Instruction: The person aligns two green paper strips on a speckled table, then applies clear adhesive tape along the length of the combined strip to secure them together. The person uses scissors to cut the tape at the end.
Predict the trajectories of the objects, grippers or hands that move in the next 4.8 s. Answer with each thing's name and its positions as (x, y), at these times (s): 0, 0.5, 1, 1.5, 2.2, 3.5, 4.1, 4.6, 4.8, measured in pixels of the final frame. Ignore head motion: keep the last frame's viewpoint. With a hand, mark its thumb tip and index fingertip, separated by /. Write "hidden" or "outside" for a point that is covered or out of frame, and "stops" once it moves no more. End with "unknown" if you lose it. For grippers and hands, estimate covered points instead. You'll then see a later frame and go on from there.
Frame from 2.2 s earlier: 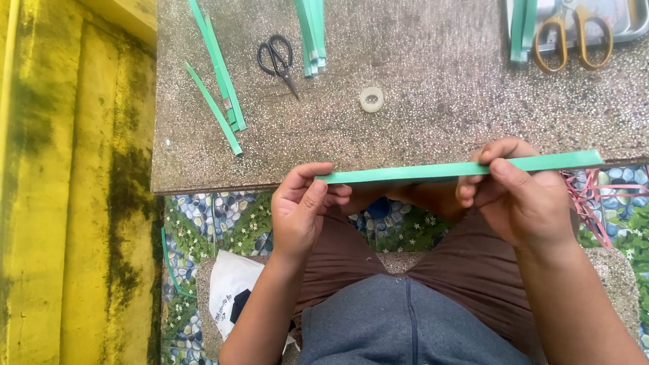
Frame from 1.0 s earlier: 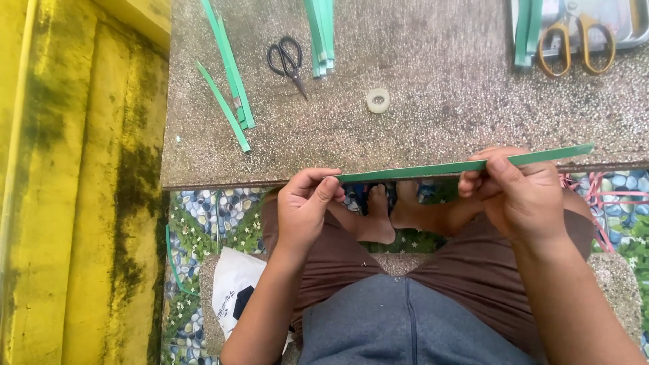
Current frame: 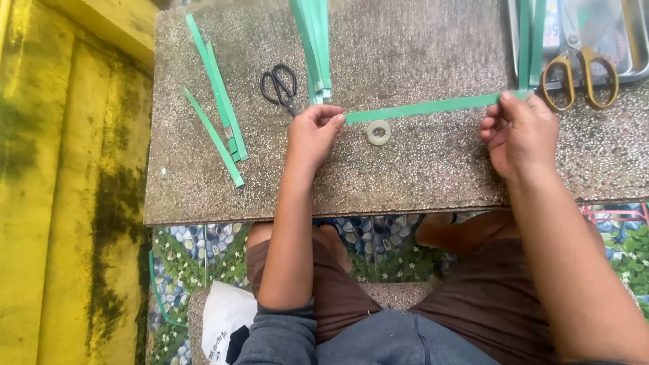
clear tape roll: (378, 132) (378, 132) (378, 132) (381, 131) (397, 132) (398, 142) stops
left hand: (344, 119)/(344, 114) (356, 116)/(353, 114) (370, 118)/(361, 113) (394, 139)/(383, 121) (403, 135)/(388, 110) (397, 128)/(398, 114) stops
right hand: (504, 94)/(504, 99) (497, 99)/(518, 115) (498, 98)/(553, 126) (468, 97)/(466, 102) (404, 134)/(397, 120) (400, 144)/(409, 123) (401, 147)/(412, 129) stops

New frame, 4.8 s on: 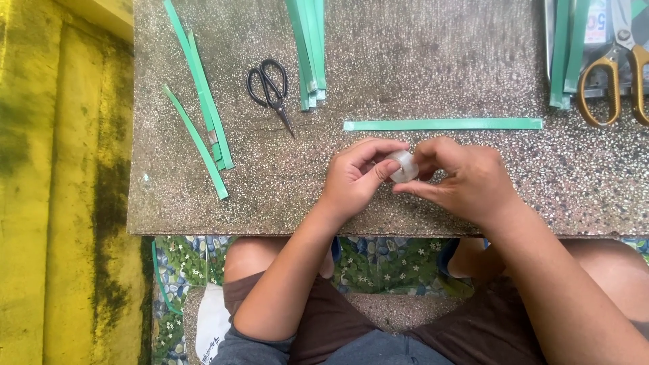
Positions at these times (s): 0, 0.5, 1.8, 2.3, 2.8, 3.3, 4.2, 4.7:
clear tape roll: (403, 166) (402, 166) (402, 166) (402, 165) (399, 164) (398, 162) (410, 148) (406, 153)
left hand: (400, 159)/(403, 144) (398, 159)/(401, 144) (398, 160)/(401, 145) (398, 159)/(401, 143) (396, 157)/(400, 143) (394, 155)/(397, 138) (393, 157)/(389, 149) (387, 160)/(386, 165)
right hand: (402, 180)/(416, 162) (403, 183)/(414, 160) (404, 181)/(411, 161) (402, 179)/(406, 161) (402, 181)/(409, 177) (400, 179)/(407, 173) (409, 152)/(418, 153) (403, 155)/(410, 154)

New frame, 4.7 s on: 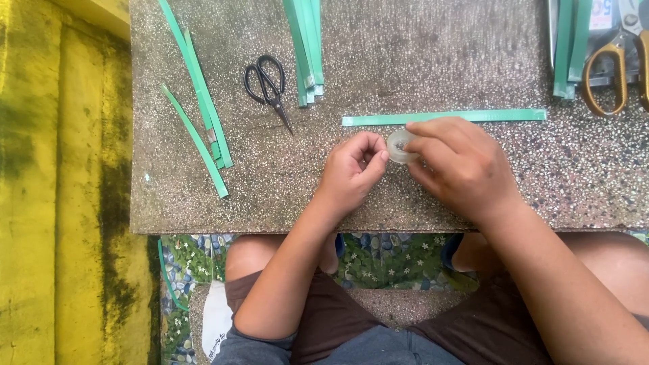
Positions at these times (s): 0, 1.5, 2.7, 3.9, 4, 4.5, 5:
green paper strip: (444, 116) (444, 116) (448, 119) (487, 130) stops
clear tape roll: (404, 146) (419, 130) (420, 129) (412, 137) stops
left hand: (385, 153)/(385, 159) (354, 128)/(349, 130) (353, 134)/(352, 137) (389, 142)/(395, 135) (390, 141)/(393, 137) (391, 138)/(390, 144) (377, 136)/(377, 143)
right hand: (400, 148)/(408, 146) (427, 138)/(428, 125) (428, 138)/(431, 126) (418, 139)/(421, 131) (421, 137)/(422, 133) (413, 140)/(419, 138) (420, 131)/(421, 131)

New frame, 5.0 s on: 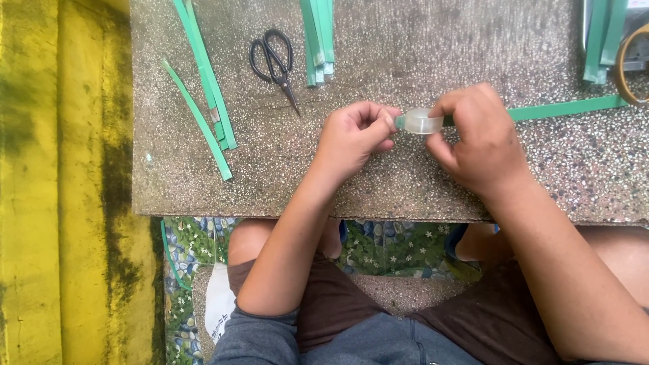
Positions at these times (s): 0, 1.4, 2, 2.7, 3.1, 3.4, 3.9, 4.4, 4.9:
green paper strip: (512, 115) (510, 123) (508, 125) (509, 125) (511, 124) (513, 124) (515, 122) (513, 125) (512, 128)
clear tape roll: (423, 122) (421, 138) (421, 138) (421, 139) (425, 137) (429, 138) (434, 133) (429, 132) (427, 133)
left hand: (390, 121)/(389, 128) (387, 125)/(385, 129) (384, 125)/(382, 128) (390, 129)/(385, 129) (392, 129)/(390, 128) (393, 133)/(403, 126) (396, 125)/(400, 123) stops
right hand: (436, 116)/(437, 117) (423, 130)/(433, 139) (427, 133)/(437, 141) (425, 142)/(433, 137) (422, 136)/(435, 132) (417, 133)/(436, 134) (431, 128)/(446, 128) (430, 129)/(440, 127) (429, 130)/(439, 129)

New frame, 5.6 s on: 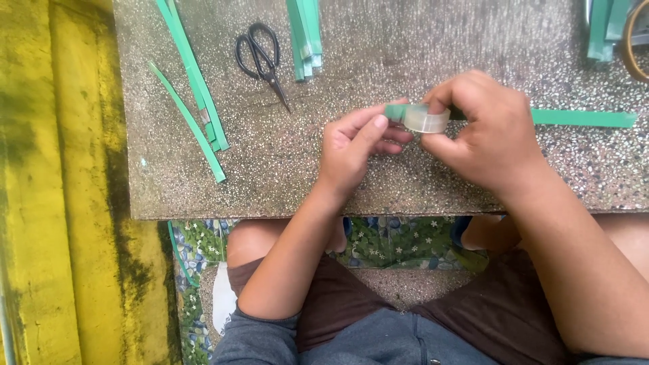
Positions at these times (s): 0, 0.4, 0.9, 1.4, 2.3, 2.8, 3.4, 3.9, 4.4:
green paper strip: (510, 116) (508, 119) (504, 121) (506, 121) (475, 111) (478, 113) (472, 113) (467, 116) (467, 117)
clear tape roll: (426, 118) (422, 120) (422, 123) (420, 125) (447, 118) (445, 117) (443, 117) (436, 120) (437, 121)
left hand: (387, 122)/(402, 104) (380, 112)/(402, 112) (388, 114)/(402, 110) (389, 117)/(404, 111) (358, 102)/(376, 99) (357, 105)/(374, 95) (352, 100)/(373, 98) (364, 104)/(372, 99) (365, 110)/(378, 100)
right hand: (434, 123)/(436, 115) (429, 122)/(433, 117) (419, 123)/(432, 121) (418, 124)/(432, 122) (448, 125)/(453, 119) (440, 121)/(448, 115) (440, 119)/(448, 115) (436, 121)/(442, 117) (434, 119)/(443, 118)

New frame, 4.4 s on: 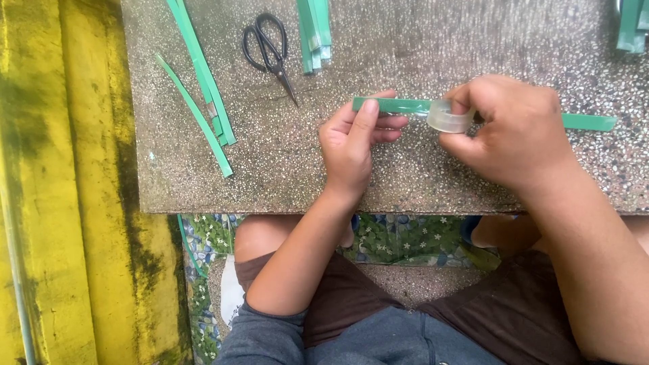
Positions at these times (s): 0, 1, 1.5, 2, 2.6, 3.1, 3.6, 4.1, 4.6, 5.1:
green paper strip: (484, 114) (478, 114) (481, 115) (485, 114) (484, 114) (469, 110) (456, 102) (454, 103) (450, 106) (444, 107)
clear tape roll: (450, 117) (449, 110) (453, 110) (455, 110) (455, 111) (459, 112) (471, 108) (469, 110) (461, 115) (456, 116)
left hand: (374, 106)/(388, 95) (356, 97)/(383, 92) (359, 98)/(386, 96) (374, 102)/(394, 96) (380, 103)/(396, 96) (361, 95)/(379, 89) (351, 91)/(368, 86) (357, 93)/(369, 85) (356, 93)/(364, 90) (362, 95)/(367, 96)
right hand: (447, 115)/(456, 114) (449, 115)/(456, 114) (451, 115)/(461, 114) (454, 113)/(463, 113) (452, 111)/(462, 113) (460, 119)/(463, 111) (462, 113)/(477, 112) (461, 110)/(476, 109) (457, 114)/(468, 115) (451, 113)/(464, 117)

